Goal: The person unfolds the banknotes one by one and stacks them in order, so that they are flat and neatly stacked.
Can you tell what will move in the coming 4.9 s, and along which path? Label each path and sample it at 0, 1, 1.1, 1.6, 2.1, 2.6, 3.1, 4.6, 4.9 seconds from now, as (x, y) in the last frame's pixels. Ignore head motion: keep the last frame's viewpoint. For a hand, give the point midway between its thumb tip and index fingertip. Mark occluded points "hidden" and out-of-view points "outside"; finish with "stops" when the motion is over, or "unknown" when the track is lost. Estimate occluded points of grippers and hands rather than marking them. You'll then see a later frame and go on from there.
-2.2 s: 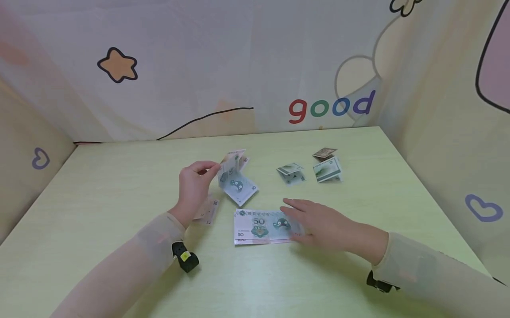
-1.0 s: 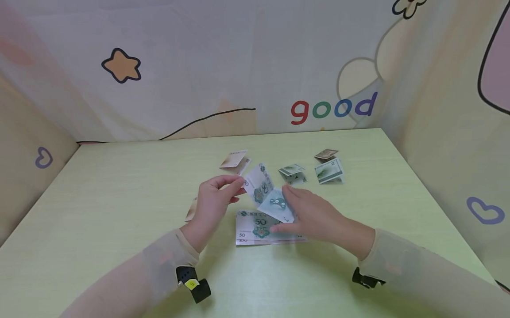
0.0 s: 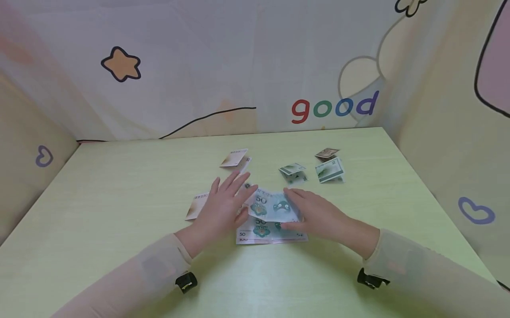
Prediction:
green 50 banknote: (270, 205) (270, 216) (270, 216) (271, 217) (272, 223) (273, 225) (272, 226) (268, 226) (268, 226)
left hand: (256, 195) (266, 213) (266, 213) (268, 217) (270, 222) (271, 224) (269, 226) (275, 251) (275, 252)
right hand: (284, 205) (282, 211) (283, 212) (286, 214) (286, 221) unknown

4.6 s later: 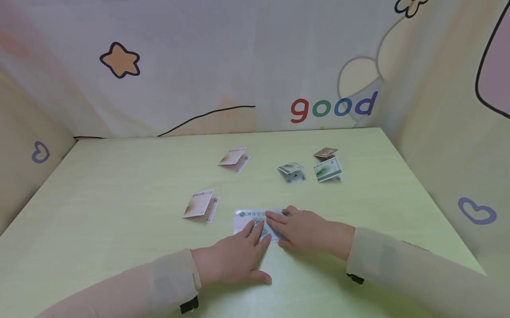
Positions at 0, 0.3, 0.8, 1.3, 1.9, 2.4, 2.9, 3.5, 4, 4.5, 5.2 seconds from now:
left hand: (272, 249) (272, 250) (271, 249) (271, 250) (271, 248) (269, 246) (262, 235) (239, 212) (218, 200) stops

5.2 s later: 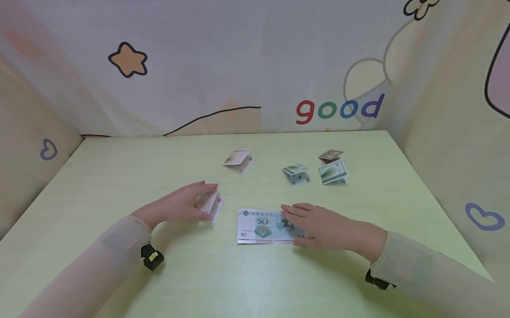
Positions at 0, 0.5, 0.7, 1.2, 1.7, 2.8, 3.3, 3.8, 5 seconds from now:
pink 20 banknote: (210, 204) (212, 201) (213, 198) (221, 192) (246, 203) (262, 205) (264, 206) (267, 209) (267, 210)
left hand: (220, 198) (222, 191) (221, 186) (223, 176) (245, 183) (254, 182) (247, 193) (247, 207) (263, 207)

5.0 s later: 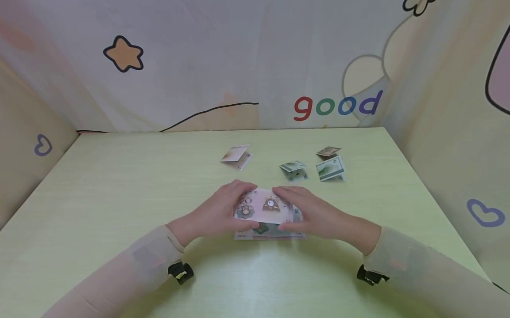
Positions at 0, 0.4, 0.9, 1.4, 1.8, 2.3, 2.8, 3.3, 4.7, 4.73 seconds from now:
pink 20 banknote: (264, 206) (264, 203) (266, 200) (269, 214) (269, 220) stops
left hand: (261, 203) (266, 197) (266, 196) (260, 227) (260, 242) (261, 245) unknown
right hand: (276, 204) (274, 204) (277, 203) (285, 211) (287, 218) (287, 223) (280, 231) (275, 236) (276, 229) (276, 229)

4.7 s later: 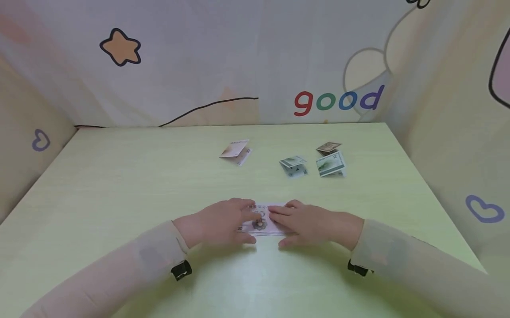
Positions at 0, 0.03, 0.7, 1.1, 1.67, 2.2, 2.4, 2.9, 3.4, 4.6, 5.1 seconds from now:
pink 20 banknote: (235, 152) (235, 152) (235, 152) (239, 152) (240, 152) (238, 154) (233, 156) (233, 160) (243, 167) (269, 185) (268, 199)
left hand: (261, 222) (260, 217) (240, 160) (242, 155) (242, 154) (235, 148) (232, 147) (228, 146) (232, 152) (250, 177) (258, 188)
right hand: (275, 225) (275, 225) (278, 222) (279, 222) (277, 221) (278, 222) (278, 222) (278, 219) (279, 202) (279, 194) (276, 199)

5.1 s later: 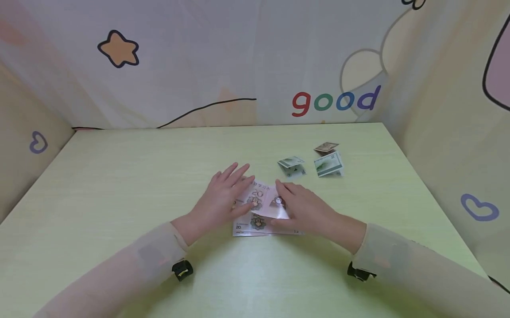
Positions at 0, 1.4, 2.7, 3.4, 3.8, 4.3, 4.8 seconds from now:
pink 20 banknote: (266, 200) (269, 202) (267, 219) stops
left hand: (257, 189) (272, 199) (264, 234) (266, 240) stops
right hand: (275, 199) (277, 203) (281, 230) (280, 229) (280, 226) (287, 227) (289, 225)

